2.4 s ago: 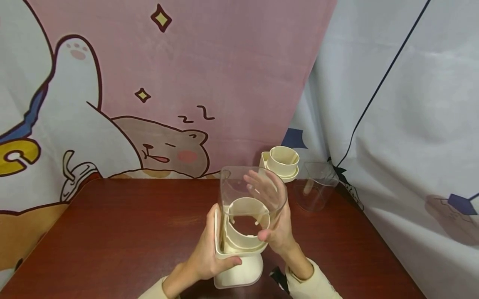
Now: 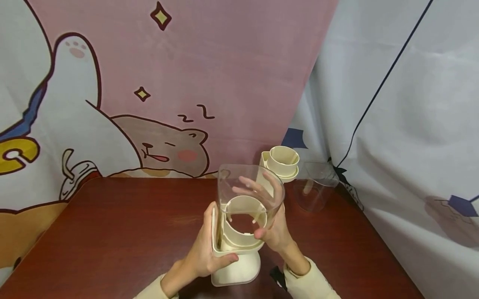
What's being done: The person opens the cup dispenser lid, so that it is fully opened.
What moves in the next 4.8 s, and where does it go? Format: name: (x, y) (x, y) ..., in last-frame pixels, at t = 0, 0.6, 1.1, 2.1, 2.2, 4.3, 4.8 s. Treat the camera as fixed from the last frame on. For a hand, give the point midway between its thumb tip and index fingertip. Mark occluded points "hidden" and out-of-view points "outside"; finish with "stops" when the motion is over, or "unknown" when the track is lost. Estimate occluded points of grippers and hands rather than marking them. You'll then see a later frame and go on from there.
clear plastic dispenser lid: (250, 197) (249, 192) (251, 196) (268, 185) (267, 173) hidden hidden
right hand: (267, 199) (261, 196) (265, 201) (292, 175) (291, 160) unknown

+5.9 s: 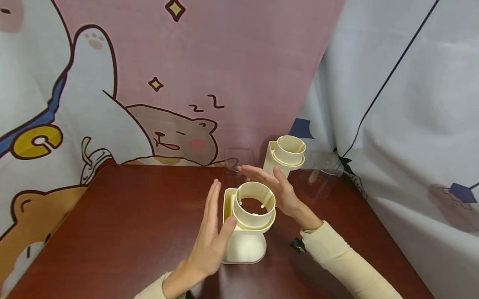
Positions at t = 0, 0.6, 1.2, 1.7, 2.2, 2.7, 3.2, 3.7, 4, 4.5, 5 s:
cream cup dispenser base: (248, 224) (246, 225) (233, 230) (233, 232) (234, 232) (233, 232) (233, 232) (221, 225) (210, 220) (190, 207) (175, 191)
left hand: (233, 198) (233, 197) (226, 181) (218, 180) (229, 194) (229, 198) (235, 204) (215, 192) (203, 188) (179, 176) (164, 160)
right hand: (263, 168) (253, 182) (257, 193) (259, 190) (251, 188) (248, 194) (245, 197) (235, 188) (224, 183) (202, 171) (186, 157)

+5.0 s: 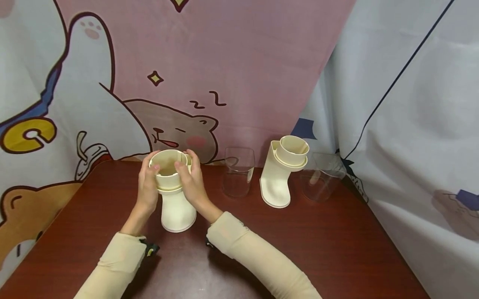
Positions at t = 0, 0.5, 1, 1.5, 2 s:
cream cup dispenser base: (174, 191) (168, 182) (167, 168) (166, 165) hidden
left hand: (163, 158) (158, 147) (156, 138) (157, 135) unknown
right hand: (186, 155) (181, 146) (179, 136) (180, 133) unknown

